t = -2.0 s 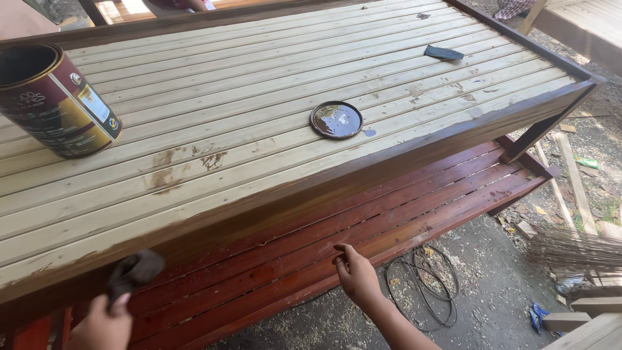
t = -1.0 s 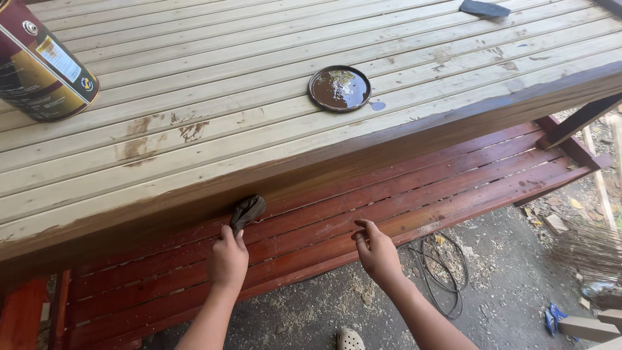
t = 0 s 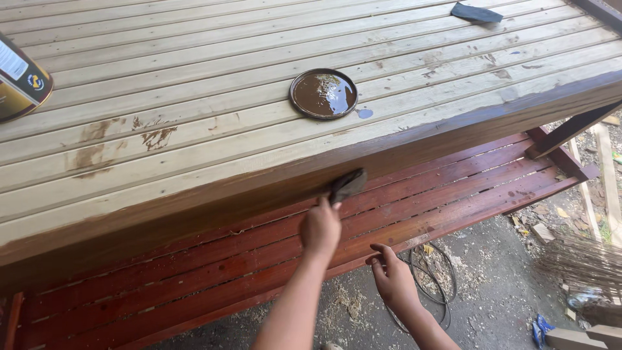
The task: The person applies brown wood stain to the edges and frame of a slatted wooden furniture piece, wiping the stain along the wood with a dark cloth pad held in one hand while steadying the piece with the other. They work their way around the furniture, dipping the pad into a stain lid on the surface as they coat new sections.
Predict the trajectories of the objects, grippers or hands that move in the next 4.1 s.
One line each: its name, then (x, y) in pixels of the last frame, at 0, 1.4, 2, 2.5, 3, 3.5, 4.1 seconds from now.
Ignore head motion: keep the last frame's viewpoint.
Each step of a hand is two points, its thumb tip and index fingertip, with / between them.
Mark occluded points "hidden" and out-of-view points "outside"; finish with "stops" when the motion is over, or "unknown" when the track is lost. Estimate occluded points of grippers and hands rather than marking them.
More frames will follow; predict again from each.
dark cloth staining pad: (348, 185) (370, 183) (313, 198) (141, 255) outside (242, 224) (230, 231)
left hand: (334, 204)/(325, 205) (360, 198)/(353, 201) (303, 216)/(293, 222) (120, 275)/(113, 281) outside (226, 241)/(226, 246) (213, 248)/(207, 251)
right hand: (374, 258)/(375, 244) (401, 236)/(401, 224) (381, 242)/(382, 227) (304, 265)/(309, 248) (203, 305)/(214, 286) (296, 298)/(304, 280) (285, 290)/(291, 273)

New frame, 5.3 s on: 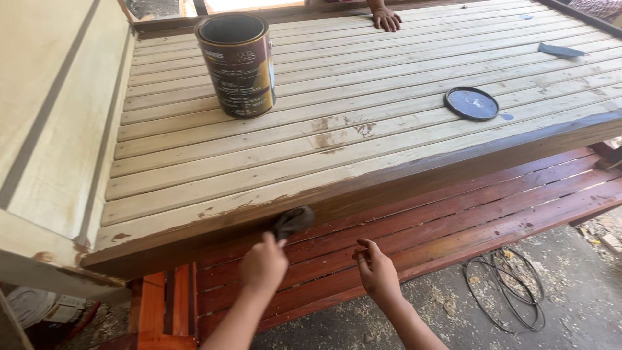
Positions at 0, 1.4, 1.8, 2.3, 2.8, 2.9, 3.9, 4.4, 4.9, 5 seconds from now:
dark cloth staining pad: (293, 222) (100, 318) (130, 307) (128, 300) (188, 264) (205, 258) (155, 272) (280, 233) (179, 257) (158, 263)
left hand: (281, 240)/(273, 247) (114, 338)/(109, 343) (160, 312)/(157, 313) (128, 297)/(133, 304) (197, 257)/(190, 264) (217, 253)/(210, 258) (167, 261)/(159, 271) (304, 235)/(302, 238) (178, 246)/(164, 256) (155, 251)/(138, 264)
right hand: (361, 253)/(360, 240) (293, 258)/(292, 239) (323, 254)/(320, 240) (323, 241)/(321, 227) (322, 240)/(319, 226) (327, 242)/(324, 228) (369, 238)/(363, 225) (380, 235)/(374, 221) (371, 228)/(365, 215) (368, 229)/(362, 215)

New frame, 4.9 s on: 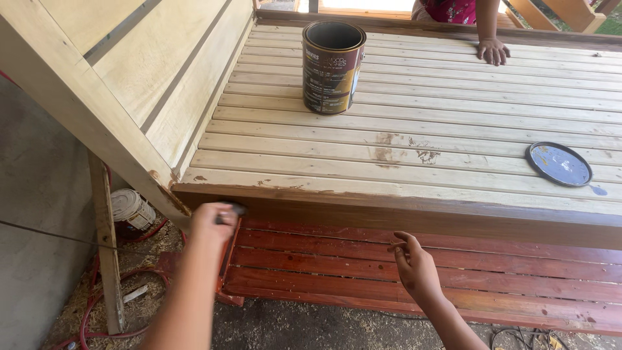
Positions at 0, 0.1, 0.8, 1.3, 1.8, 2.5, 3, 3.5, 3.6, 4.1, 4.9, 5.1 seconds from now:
dark cloth staining pad: (233, 209) (218, 208) (341, 217) (398, 222) (240, 212) (553, 227) (382, 205) (215, 192) (190, 187) (185, 185) (386, 203) (445, 205)
left hand: (236, 201)/(223, 204) (219, 198)/(205, 203) (366, 216)/(359, 217) (398, 212)/(387, 214) (253, 202)/(247, 205) (541, 248)/(532, 235) (385, 216)/(372, 228) (209, 206)/(206, 213) (188, 200)/(185, 209) (179, 206)/(178, 209) (385, 221)/(383, 225) (443, 222)/(442, 226)
right hand: (399, 248)/(398, 234) (395, 247)/(394, 233) (421, 262)/(419, 246) (506, 268)/(503, 253) (464, 257)/(460, 243) (563, 265)/(563, 252) (493, 240)/(491, 226) (425, 229)/(423, 215) (420, 226)/(418, 212) (408, 220)/(406, 207) (477, 205)/(471, 192) (512, 208)/(506, 195)

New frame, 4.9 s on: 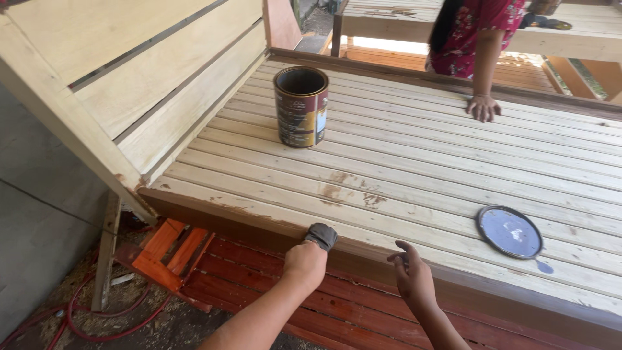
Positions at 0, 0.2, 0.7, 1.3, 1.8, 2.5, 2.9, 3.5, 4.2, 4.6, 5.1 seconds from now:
dark cloth staining pad: (320, 237) (375, 251) (304, 232) (312, 239) (498, 291) outside outside outside outside outside outside
left hand: (313, 254)/(313, 258) (369, 267)/(369, 270) (296, 238)/(282, 248) (297, 254)/(299, 241) (476, 297)/(470, 295) outside outside outside outside outside (620, 308)/(614, 302)
right hand: (398, 256)/(399, 242) (432, 266)/(433, 252) (461, 279)/(463, 263) (476, 291)/(478, 278) (543, 299)/(544, 286) outside outside outside outside outside outside

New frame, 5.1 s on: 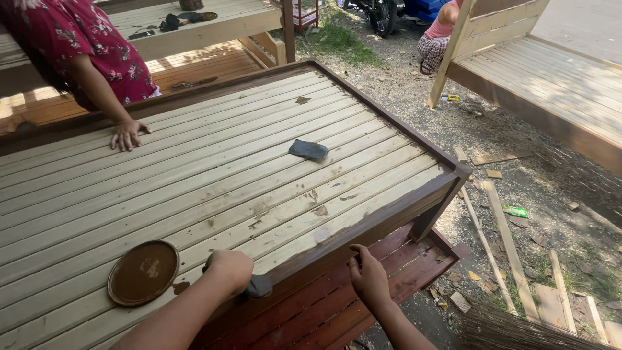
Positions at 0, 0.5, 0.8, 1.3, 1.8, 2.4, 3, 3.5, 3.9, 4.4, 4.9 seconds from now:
dark cloth staining pad: (257, 286) (270, 275) (321, 253) (401, 202) (442, 178) (442, 166) (416, 194) (323, 248) (232, 298) (205, 310) (274, 278)
left hand: (236, 282)/(238, 276) (275, 306)/(265, 279) (336, 281)/(321, 262) (421, 221)/(418, 222) (458, 197)/(454, 197) (435, 177)/(432, 178) (422, 212)/(415, 211) (328, 273)/(328, 273) (230, 327)/(231, 322) (221, 330)/(220, 331) (279, 307)/(269, 289)
right hand: (353, 258)/(353, 246) (383, 244)/(383, 233) (409, 238)/(408, 229) (455, 216)/(454, 209) (485, 227)/(484, 219) (484, 219)/(482, 213) (455, 209)/(455, 201) (395, 214)/(391, 203) (366, 226)/(361, 214) (340, 232)/(334, 221) (327, 234)/(322, 222)

